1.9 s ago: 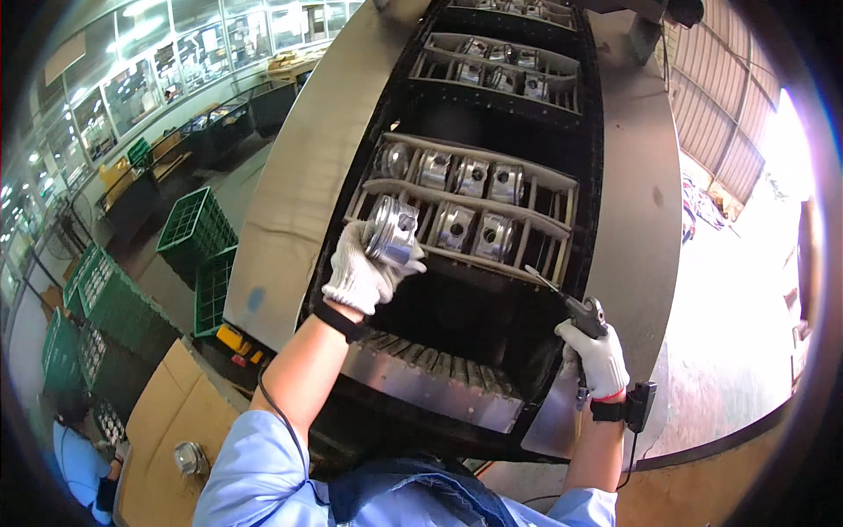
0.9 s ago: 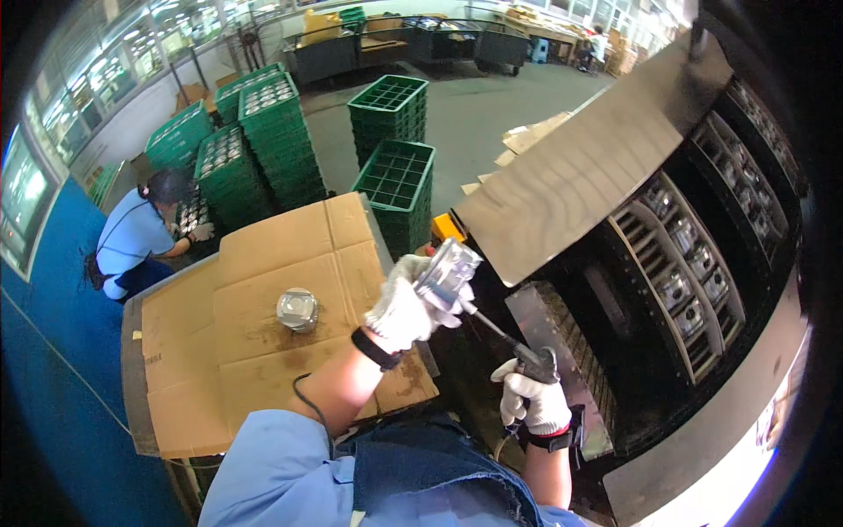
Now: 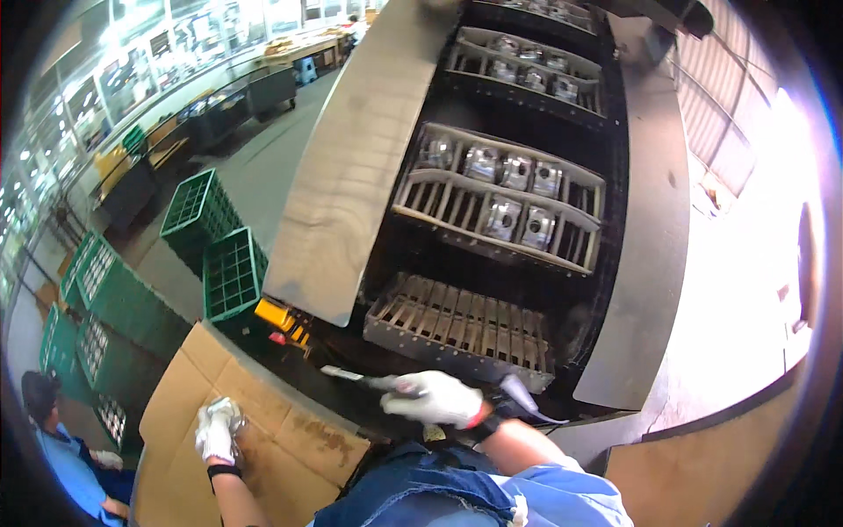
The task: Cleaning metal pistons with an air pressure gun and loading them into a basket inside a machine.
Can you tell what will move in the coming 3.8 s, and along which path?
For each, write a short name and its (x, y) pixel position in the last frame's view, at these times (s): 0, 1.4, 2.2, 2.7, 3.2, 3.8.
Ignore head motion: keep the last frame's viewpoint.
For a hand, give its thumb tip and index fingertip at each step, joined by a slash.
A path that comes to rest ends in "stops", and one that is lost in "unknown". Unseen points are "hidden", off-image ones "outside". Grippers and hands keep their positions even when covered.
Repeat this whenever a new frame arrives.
air blow gun: (393, 385) (527, 316) (367, 405) (547, 298) (619, 321) (573, 306)
metal piston: (228, 416) (221, 401) stops
metal piston: (502, 217) (453, 246) (259, 428) (260, 422) stops
metal piston: (537, 227) (537, 227) (537, 227) (537, 227) (533, 226) (486, 232)
left hand: (218, 416)/(216, 406) (440, 258)/(441, 232) (274, 434)/(245, 407) (284, 381)/(255, 360) (551, 253)/(532, 221) (455, 221)/(496, 218)
right hand: (389, 404)/(385, 397) (508, 332)/(507, 332) (362, 432)/(366, 433) (525, 320)/(518, 311) (602, 329)/(600, 329) (553, 323)/(543, 324)

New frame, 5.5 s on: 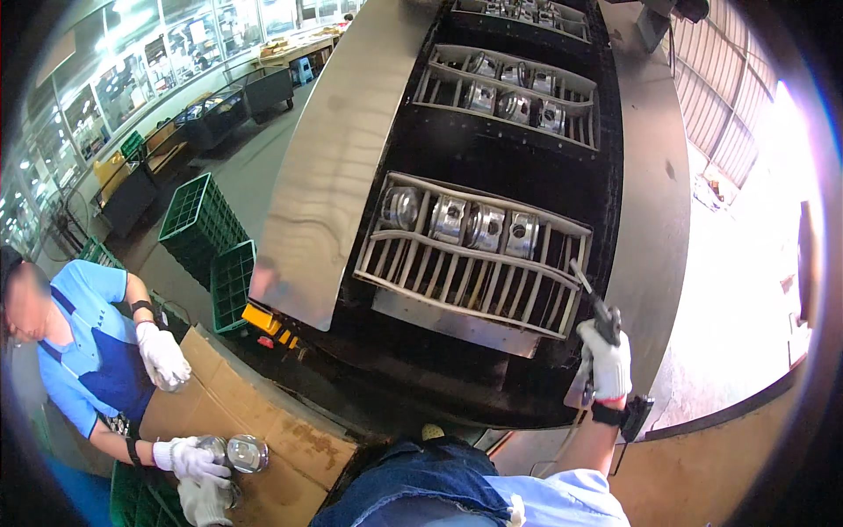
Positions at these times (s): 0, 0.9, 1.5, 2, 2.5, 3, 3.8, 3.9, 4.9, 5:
air blow gun: (605, 320) (548, 337) (442, 355) (367, 401) (453, 352) (575, 340) (491, 322) (486, 324) (580, 303) (595, 313)
metal piston: (449, 219) (436, 226) (341, 304) (234, 371) (207, 423) hidden hidden hidden hidden hidden
metal piston: (486, 227) (486, 227) (486, 227) (486, 227) (486, 227) (486, 227) (398, 250) (393, 254) (209, 391) (193, 404)
left hand: (208, 472)/(201, 462) (423, 217)/(418, 218) (333, 293)/(322, 288) (213, 366)/(230, 348) (214, 420)/(184, 401) (449, 269)/(422, 239) (394, 265)/(384, 243) (389, 267)/(379, 247) (219, 354)/(188, 333) (326, 293)/(299, 263)
right hand: (587, 327)/(584, 332) (525, 350)/(517, 349) (424, 377)/(421, 376) (357, 425)/(355, 417) (436, 378)/(430, 355) (552, 350)/(549, 348) (469, 344)/(464, 345) (464, 347)/(459, 347) (551, 316)/(547, 313) (572, 324)/(569, 325)

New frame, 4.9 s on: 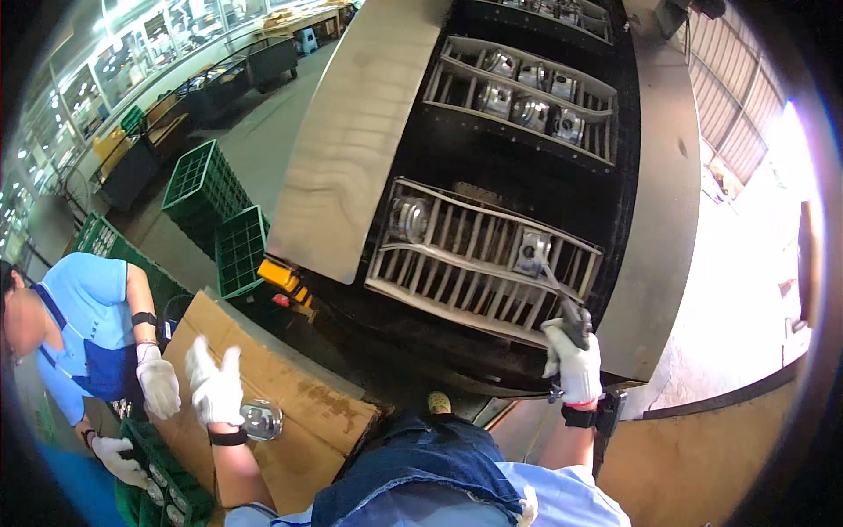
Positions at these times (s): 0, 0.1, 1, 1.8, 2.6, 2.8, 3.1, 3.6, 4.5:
air blow gun: (573, 321) (587, 330) (503, 340) (588, 339) (576, 330) (575, 329) (577, 339) (530, 318) (397, 338)
metal piston: (231, 402) (215, 413) hidden hidden hidden hidden hidden hidden hidden
metal piston: (408, 219) (408, 219) (404, 272) (216, 372) (208, 391) (208, 391) (208, 391) hidden hidden
metal piston: (532, 252) (532, 252) (532, 252) (532, 252) (532, 252) (532, 252) (524, 278) (398, 249) (218, 415)
left hand: (233, 356)/(202, 339) (333, 304)/(307, 273) (369, 261)/(388, 262) (193, 369)/(202, 364) (244, 356)/(211, 333) (501, 316)/(477, 261) (524, 298)/(500, 277) (374, 253)/(421, 248) (216, 403)/(215, 400)
right hand: (544, 332)/(541, 327) (564, 339)/(561, 338) (483, 363)/(473, 364) (560, 351)/(556, 348) (553, 337)/(551, 334) (555, 336)/(551, 333) (559, 351)/(554, 350) (508, 341)/(498, 339) (402, 358)/(398, 340)

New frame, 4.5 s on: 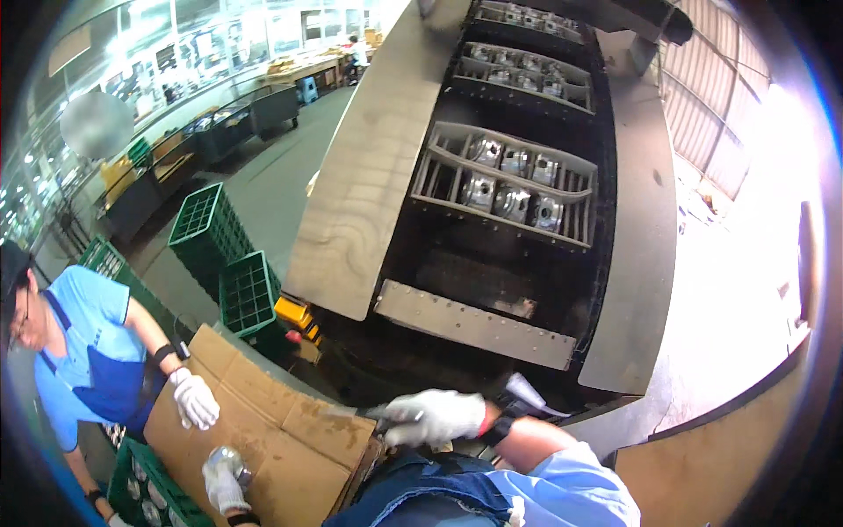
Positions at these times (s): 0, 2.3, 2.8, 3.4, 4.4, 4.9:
air blow gun: (389, 415) (464, 354) (443, 357) (616, 297) (490, 335) (404, 365)
metal piston: (478, 192) (312, 331) (246, 417) (266, 401) hidden hidden
metal piston: (512, 203) (512, 203) (512, 203) (514, 204) (327, 268) (209, 421)
left hand: (224, 457)/(223, 453) (290, 333)/(311, 310) (258, 417)/(221, 392) (512, 226)/(483, 209) (311, 278)/(330, 269) (227, 422)/(194, 407)
right hand: (392, 432)/(390, 416) (446, 376)/(445, 378) (437, 378)/(428, 366) (600, 303)/(597, 307) (475, 357)/(468, 359) (401, 383)/(395, 376)

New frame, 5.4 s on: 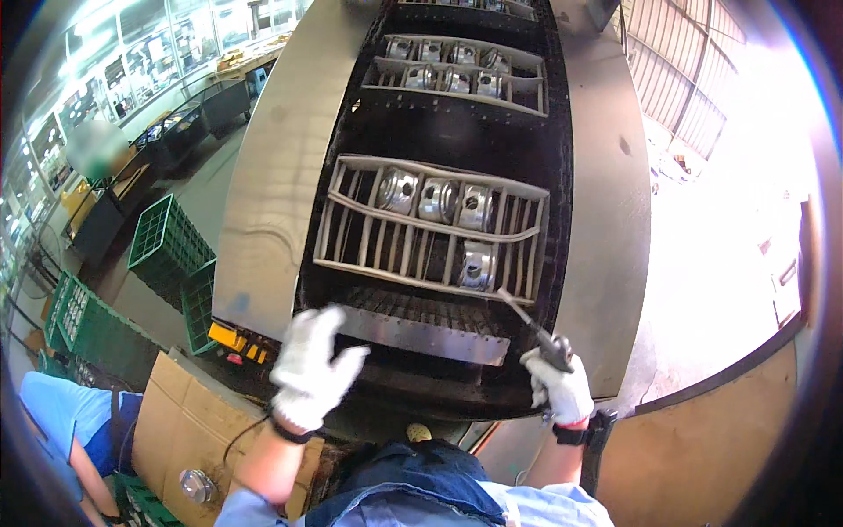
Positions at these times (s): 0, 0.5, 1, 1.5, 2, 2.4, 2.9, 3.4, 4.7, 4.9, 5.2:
air blow gun: (555, 350) (569, 368) (432, 355) (330, 434) (532, 281) (509, 318) (517, 309) (403, 333) (551, 305) (554, 313) (524, 290)
metal piston: (478, 265) (475, 256) (325, 299) (192, 413) (191, 482) (184, 451) (184, 451) hidden hidden hidden hidden
metal piston: (398, 191) (398, 191) (398, 191) (398, 191) (398, 191) (398, 191) (385, 197) (285, 278) (196, 431) (196, 431) hidden
metal piston: (437, 199) (437, 199) (437, 199) (437, 199) (437, 199) (437, 199) (437, 199) (437, 199) (437, 199) (446, 202) (395, 212)
left hand: (353, 356)/(330, 318) (481, 274)/(460, 237) (308, 296)/(339, 278) (207, 414)/(193, 397) (184, 471)/(174, 472) (352, 241)/(334, 216) (378, 202)/(373, 192) (291, 283)/(280, 269) (441, 221)/(418, 178) (445, 213)/(427, 186) (370, 210)/(399, 206)
right hand: (535, 357)/(533, 357) (548, 378)/(544, 375) (413, 383)/(406, 382) (325, 457)/(326, 454) (510, 296)/(508, 298) (486, 338)/(484, 334) (492, 323)/(485, 321) (383, 357)/(380, 354) (533, 320)/(529, 318) (531, 326)/(526, 323) (498, 309)/(489, 309)

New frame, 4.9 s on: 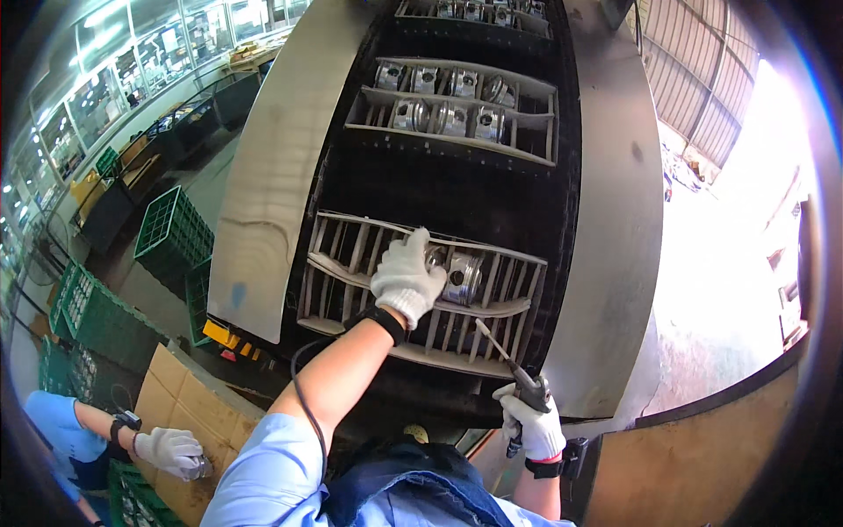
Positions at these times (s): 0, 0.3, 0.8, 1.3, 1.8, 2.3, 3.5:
air blow gun: (529, 389) (498, 371) (371, 400) (355, 402) (539, 376) (550, 391) (288, 436)
metal piston: (432, 261) (373, 281) (265, 362) (190, 430) (183, 446) (183, 446) hidden
metal piston: (462, 278) (462, 278) (462, 278) (462, 278) (462, 278) (468, 280) (195, 436)
left hand: (432, 270)/(416, 237) (352, 269)/(382, 265) (257, 349)/(283, 338) (175, 424)/(179, 411) (286, 362)/(263, 328) (471, 295)/(456, 268) (191, 432)/(184, 422)
right hand: (504, 400)/(500, 394) (469, 388)/(461, 385) (355, 426)/(353, 423) (340, 428)/(336, 403) (515, 387)/(511, 385) (524, 401)/(520, 396) (287, 461)/(292, 457)

